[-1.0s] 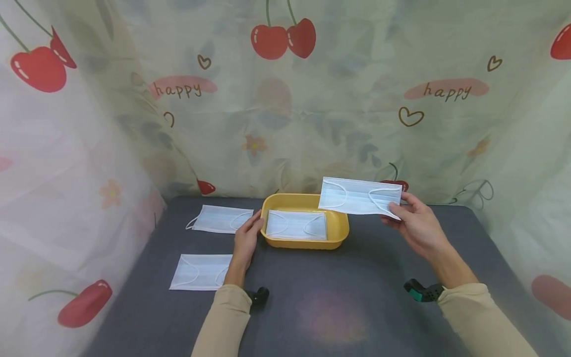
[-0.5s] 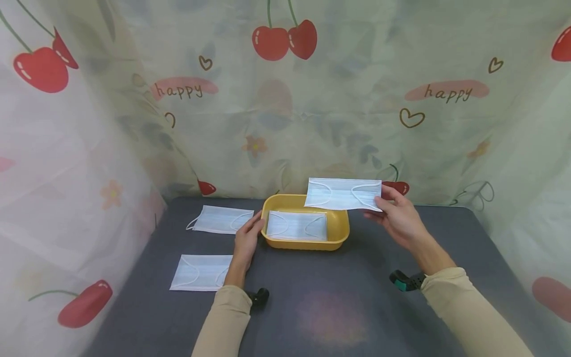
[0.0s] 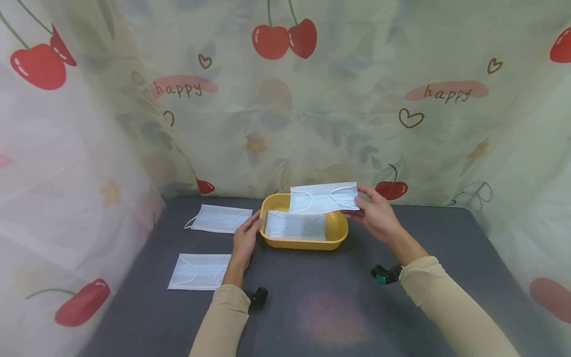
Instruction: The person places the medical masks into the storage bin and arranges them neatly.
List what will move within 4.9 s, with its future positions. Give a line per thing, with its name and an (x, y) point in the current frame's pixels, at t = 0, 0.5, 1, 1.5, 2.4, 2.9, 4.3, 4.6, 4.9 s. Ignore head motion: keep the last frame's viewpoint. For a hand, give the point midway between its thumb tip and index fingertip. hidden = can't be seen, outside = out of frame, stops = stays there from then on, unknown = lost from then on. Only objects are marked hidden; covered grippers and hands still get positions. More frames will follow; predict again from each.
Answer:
light blue medical mask: (324, 198) (307, 206) (296, 211) (294, 216) (295, 221) stops
right hand: (352, 190) (333, 194) (320, 200) (314, 205) (315, 207) (316, 208) (340, 220) stops

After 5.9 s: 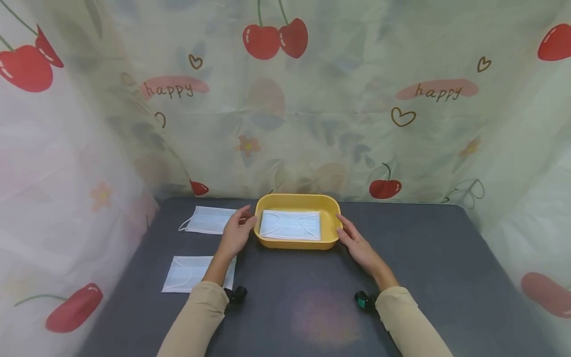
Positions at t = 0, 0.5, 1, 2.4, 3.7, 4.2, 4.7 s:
light blue medical mask: (215, 220) (215, 220) (215, 220) (215, 220) (217, 221) (212, 214) (211, 204)
left hand: (254, 210) (228, 205) (213, 207) (194, 221) (199, 216) (195, 207) (193, 198)

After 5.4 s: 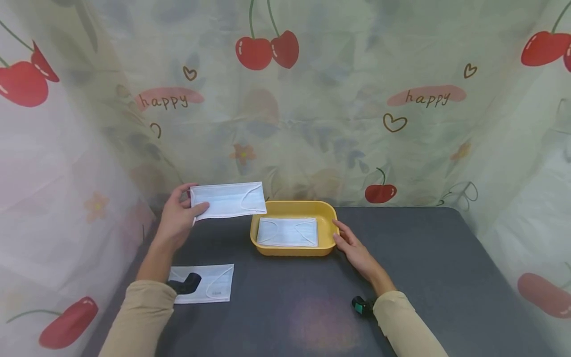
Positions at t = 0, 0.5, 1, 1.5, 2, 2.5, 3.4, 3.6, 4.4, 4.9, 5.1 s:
light blue medical mask: (228, 200) (251, 204) (266, 205) (276, 210) (288, 214) (290, 221) (290, 228) (290, 229) stops
left hand: (207, 193) (229, 193) (244, 193) (258, 195) (270, 199) (274, 205) (268, 206) (265, 206) (258, 206) (247, 211) (241, 216)

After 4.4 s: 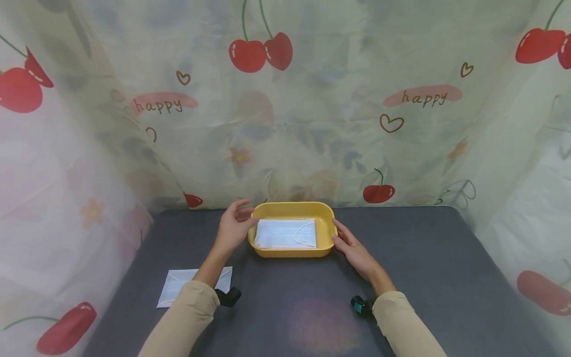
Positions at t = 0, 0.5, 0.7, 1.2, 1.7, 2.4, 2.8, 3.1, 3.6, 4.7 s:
light blue medical mask: (183, 284) (183, 284) (183, 284) (183, 284) (183, 284) (183, 284) (183, 284) (187, 294) (187, 295) (187, 276)
left hand: (255, 208) (245, 214) (238, 218) (220, 230) (203, 243) (181, 260) (178, 264) (178, 267) (182, 270) (178, 261)

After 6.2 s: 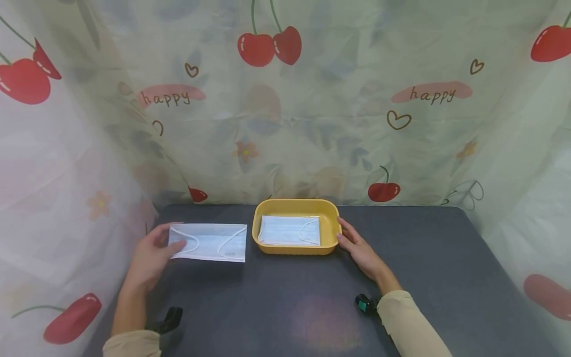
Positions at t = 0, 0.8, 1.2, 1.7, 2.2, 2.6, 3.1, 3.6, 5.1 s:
light blue medical mask: (207, 242) (222, 224) (235, 220) (251, 217) (264, 206) (277, 204) (288, 213) (292, 219) (291, 225)
left hand: (189, 229) (201, 212) (214, 209) (229, 202) (242, 195) (256, 193) (269, 199) (274, 204) (269, 208)

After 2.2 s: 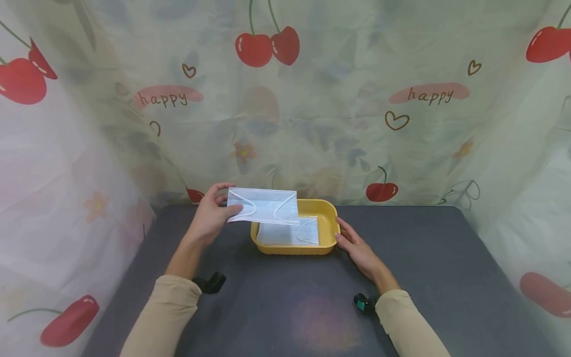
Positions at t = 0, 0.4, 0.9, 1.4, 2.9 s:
light blue medical mask: (262, 206) (275, 205) (287, 213) (290, 219) (289, 226)
left hand: (240, 195) (254, 194) (267, 199) (273, 204) (267, 208)

